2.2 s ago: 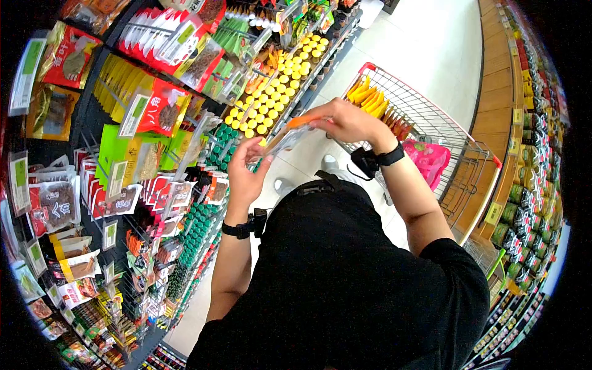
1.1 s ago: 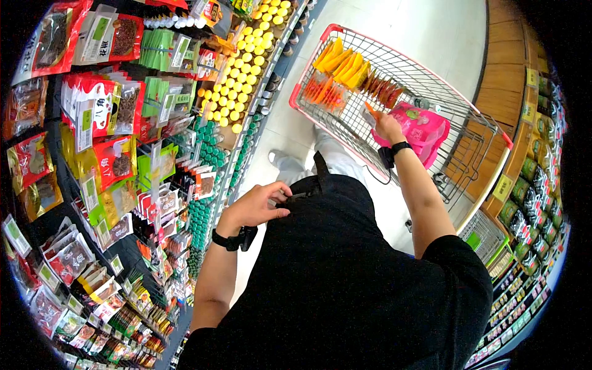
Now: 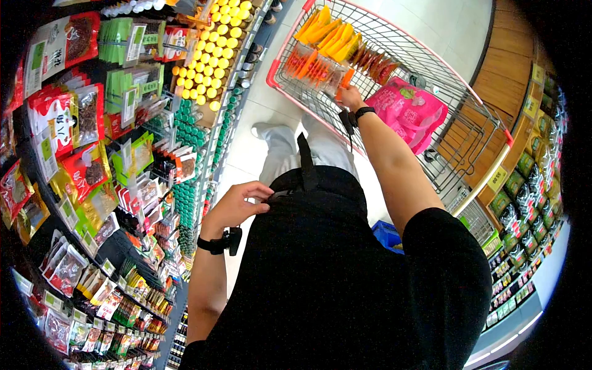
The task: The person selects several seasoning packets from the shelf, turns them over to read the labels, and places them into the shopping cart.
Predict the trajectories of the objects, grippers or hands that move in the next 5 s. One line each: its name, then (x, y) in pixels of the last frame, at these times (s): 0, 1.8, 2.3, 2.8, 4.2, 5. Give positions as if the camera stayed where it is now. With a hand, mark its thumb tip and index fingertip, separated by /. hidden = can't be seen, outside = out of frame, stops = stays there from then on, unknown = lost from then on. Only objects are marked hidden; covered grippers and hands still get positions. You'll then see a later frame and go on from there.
orange-topped clear seasoning packet: (340, 81) (323, 75) stops
left hand: (266, 210)/(272, 194) (230, 184)/(231, 181) (222, 196)/(223, 196) (218, 202)/(221, 200) (204, 198)/(207, 199) (161, 221)/(157, 197)
right hand: (339, 86)/(337, 89) (303, 65)/(300, 73) unknown

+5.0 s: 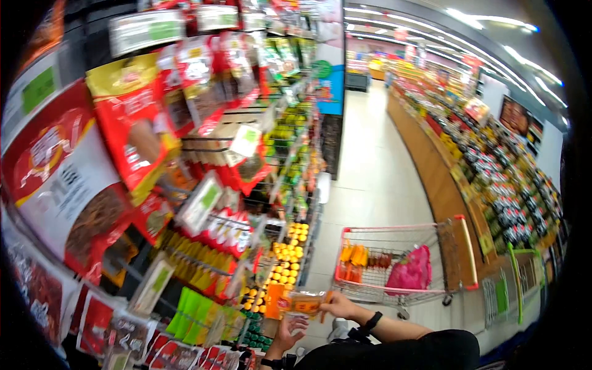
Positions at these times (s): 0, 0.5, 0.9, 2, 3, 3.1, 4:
orange-topped clear seasoning packet: (296, 302) (300, 299) (316, 277) (330, 275) (386, 258) (384, 267) (362, 285)
left hand: (304, 327)/(298, 314) (308, 307)/(301, 298) (323, 299)/(310, 285) (339, 281)/(335, 279) (362, 273)/(357, 269) (364, 278)/(359, 274) (357, 302)/(352, 301)
right hand: (319, 306)/(317, 308) (323, 307)/(326, 293) (320, 291)/(312, 284) (344, 281)/(339, 277) (390, 262)/(390, 261) (388, 269)/(388, 269) (364, 277)/(362, 284)

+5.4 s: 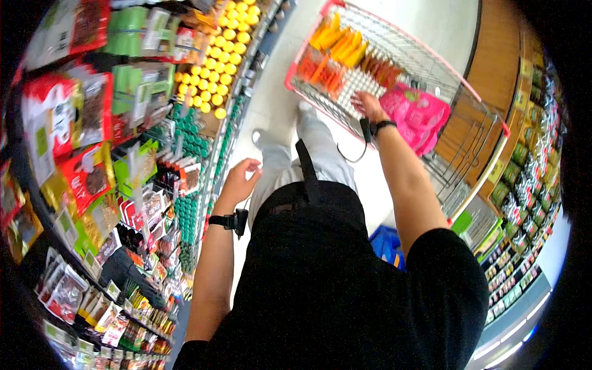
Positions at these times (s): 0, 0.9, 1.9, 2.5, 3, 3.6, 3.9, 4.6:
orange-topped clear seasoning packet: hidden hidden hidden (158, 219) (164, 200) (191, 200) (196, 196) (212, 168)
left hand: (261, 172)/(258, 166) (218, 202)/(222, 202) (197, 183)/(202, 185) (198, 200)/(194, 186) (186, 222)/(180, 192) (210, 203)/(204, 182) (215, 192)/(209, 171) (240, 171)/(231, 152)

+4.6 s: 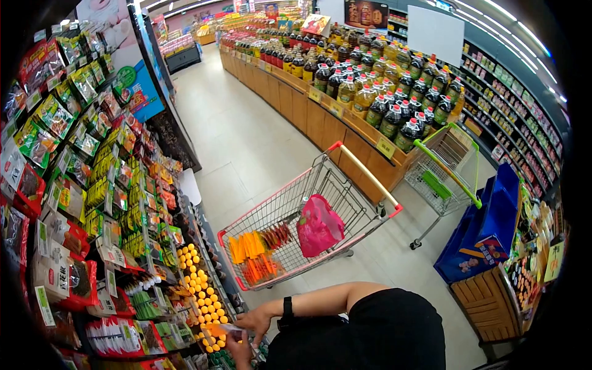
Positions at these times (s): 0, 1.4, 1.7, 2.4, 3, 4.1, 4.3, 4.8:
orange-topped clear seasoning packet: (225, 332) (258, 279) (287, 254) (283, 267) (275, 266) (276, 264) (274, 262) hidden
left hand: (245, 331)/(236, 328) (264, 286)/(257, 285) (273, 285)/(268, 281) (274, 315)/(270, 313) (277, 317)/(274, 316) (275, 328)/(272, 327) (279, 336)/(277, 336) (283, 364)/(290, 368)
right hand: (255, 344)/(236, 327) (257, 276)/(255, 283) (293, 253)/(287, 255) (288, 264)/(291, 258) (280, 266)/(273, 259) (277, 266)/(279, 262) (287, 264)/(287, 264) (234, 285)/(240, 290)

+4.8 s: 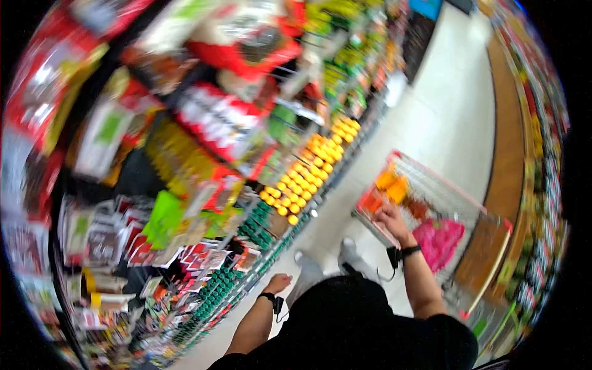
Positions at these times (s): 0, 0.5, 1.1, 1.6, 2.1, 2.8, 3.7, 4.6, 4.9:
orange-topped clear seasoning packet: (162, 69) (162, 69) (180, 76) (140, 69) (256, 165) (298, 230) (366, 222) (402, 211) (413, 224)
left hand: (292, 277)/(289, 283) (264, 275)/(264, 274) (257, 293)/(260, 293) (249, 279)/(252, 281) (263, 271)/(263, 272) (295, 244)/(300, 233) (349, 244)/(336, 225) (384, 235)/(378, 232) (396, 235)/(395, 231)
right hand: (378, 210)/(375, 217) (197, 85)/(188, 93) (194, 60)/(192, 68) (184, 71)/(170, 75) (297, 193)/(294, 165) (327, 253)/(330, 248) (370, 224)/(366, 213) (418, 205)/(435, 181) (424, 228)/(425, 216)

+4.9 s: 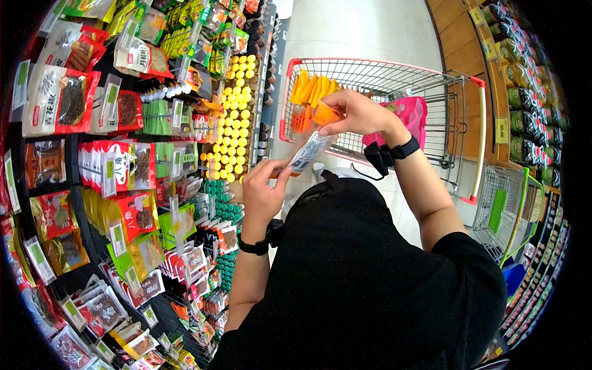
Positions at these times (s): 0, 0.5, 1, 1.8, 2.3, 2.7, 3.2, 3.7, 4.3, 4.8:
orange-topped clear seasoning packet: (314, 141) (347, 120) (352, 128) (338, 132) (335, 132) (337, 131) (336, 134) (334, 128) stops
left hand: (290, 168)/(285, 164) (290, 155)/(284, 142) (276, 175)/(273, 170) (280, 175)/(278, 171) (286, 178)/(284, 173) (286, 183)/(283, 178) (290, 195)/(288, 191) unknown
right hand: (327, 139)/(324, 123) (360, 118)/(362, 119) (350, 124)/(355, 124) (333, 126)/(331, 120) (333, 127)/(341, 124) (349, 136)/(348, 136) (339, 134)/(335, 134) (334, 133)/(336, 124) (347, 130)/(346, 129) (332, 153)/(334, 150)

